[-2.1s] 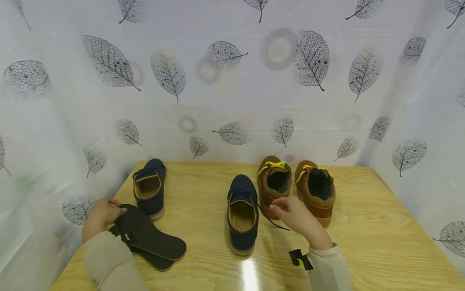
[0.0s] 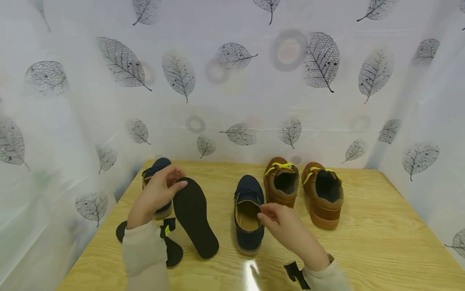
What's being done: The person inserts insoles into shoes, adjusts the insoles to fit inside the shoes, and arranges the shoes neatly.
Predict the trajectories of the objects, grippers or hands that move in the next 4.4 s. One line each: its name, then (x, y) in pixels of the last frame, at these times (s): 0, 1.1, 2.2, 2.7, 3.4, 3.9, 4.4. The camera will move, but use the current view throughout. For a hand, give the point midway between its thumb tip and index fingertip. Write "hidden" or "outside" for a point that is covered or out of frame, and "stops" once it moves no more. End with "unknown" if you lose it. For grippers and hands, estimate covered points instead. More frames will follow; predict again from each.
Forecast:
black insole: (195, 217) (276, 205) (268, 246) (256, 235) (253, 233) (249, 238) (248, 221)
left hand: (185, 180) (235, 173) (244, 197) stops
right hand: (257, 212) (272, 197) (263, 232) (250, 217) (246, 207) (242, 216) (240, 241)

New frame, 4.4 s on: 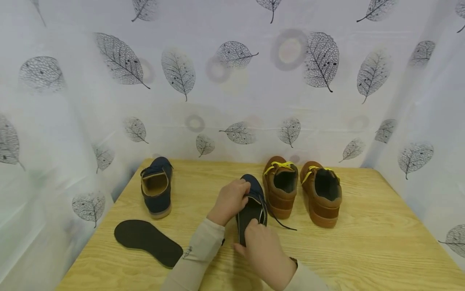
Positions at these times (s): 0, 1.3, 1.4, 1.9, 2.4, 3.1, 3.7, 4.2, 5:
left hand: (245, 197) (245, 197) (245, 197) (246, 197) (245, 196) (245, 197) (244, 194) (238, 211) (240, 206)
right hand: (242, 241) (248, 217) (248, 215) (246, 218) (246, 219) (248, 219) (260, 213) (262, 220) (263, 218)

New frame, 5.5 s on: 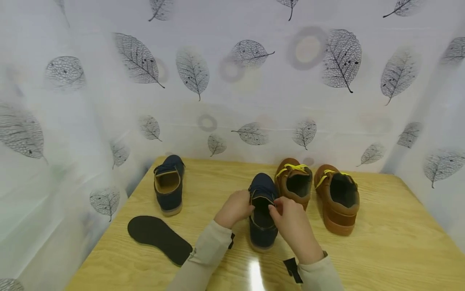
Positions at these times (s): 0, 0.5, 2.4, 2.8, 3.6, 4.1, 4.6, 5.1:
navy blue shoe: (169, 185) (169, 185) (169, 185) (169, 185) (169, 185) (170, 185) (179, 186) (203, 191)
left hand: (251, 208) (251, 204) (250, 204) (246, 200) (152, 181) (157, 190) (167, 190) (191, 189)
right hand: (272, 207) (274, 209) (258, 218) (257, 212) (281, 206) (281, 207) (283, 205) (284, 204)

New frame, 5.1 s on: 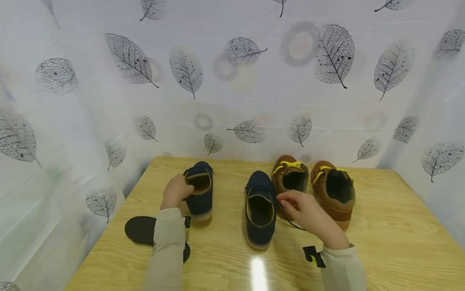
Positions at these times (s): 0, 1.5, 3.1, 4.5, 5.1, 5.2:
navy blue shoe: (198, 191) (227, 203) (230, 197) stops
black insole: (151, 234) (151, 234) (177, 235) (266, 227) (283, 207) (282, 207)
left hand: (187, 189) (213, 189) (166, 231) (239, 218) (256, 202) (257, 200)
right hand: (279, 202) (281, 202) (284, 203) (246, 217) (267, 201) (268, 201)

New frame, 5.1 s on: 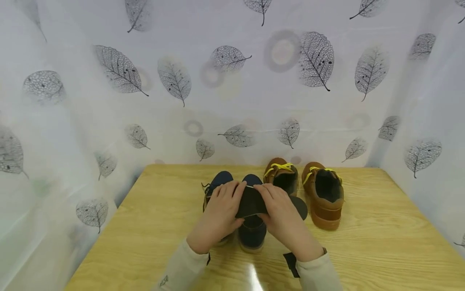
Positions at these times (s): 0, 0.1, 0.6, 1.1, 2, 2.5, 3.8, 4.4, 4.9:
black insole: (258, 202) (258, 203) (264, 211) (249, 214) (235, 242) (221, 232) (211, 225) (211, 209) (212, 210)
left hand: (245, 204) (246, 202) (250, 207) (241, 208) (212, 199) (211, 195) stops
right hand: (255, 202) (256, 203) (253, 207) (246, 217) (231, 225) (221, 220) (211, 202) (201, 231) (200, 239)

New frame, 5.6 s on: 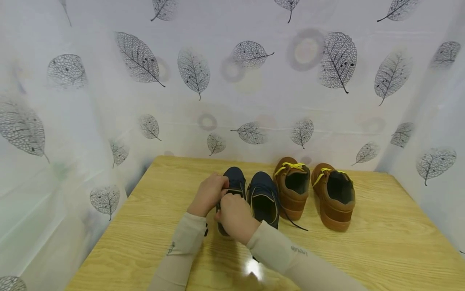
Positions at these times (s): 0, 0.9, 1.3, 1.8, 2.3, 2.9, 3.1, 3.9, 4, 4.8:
navy blue shoe: (263, 205) (263, 205) (263, 205) (263, 205) (263, 205) (263, 205) (263, 205) (261, 207) (259, 206) (257, 190)
left hand: (226, 191) (225, 190) (227, 191) (227, 191) (226, 191) (227, 192) (227, 190) (220, 199) (219, 198) (217, 196)
right hand: (223, 212) (223, 202) (224, 206) (226, 206) (227, 208) (241, 205) (269, 210) (275, 221) (274, 218) (267, 196)

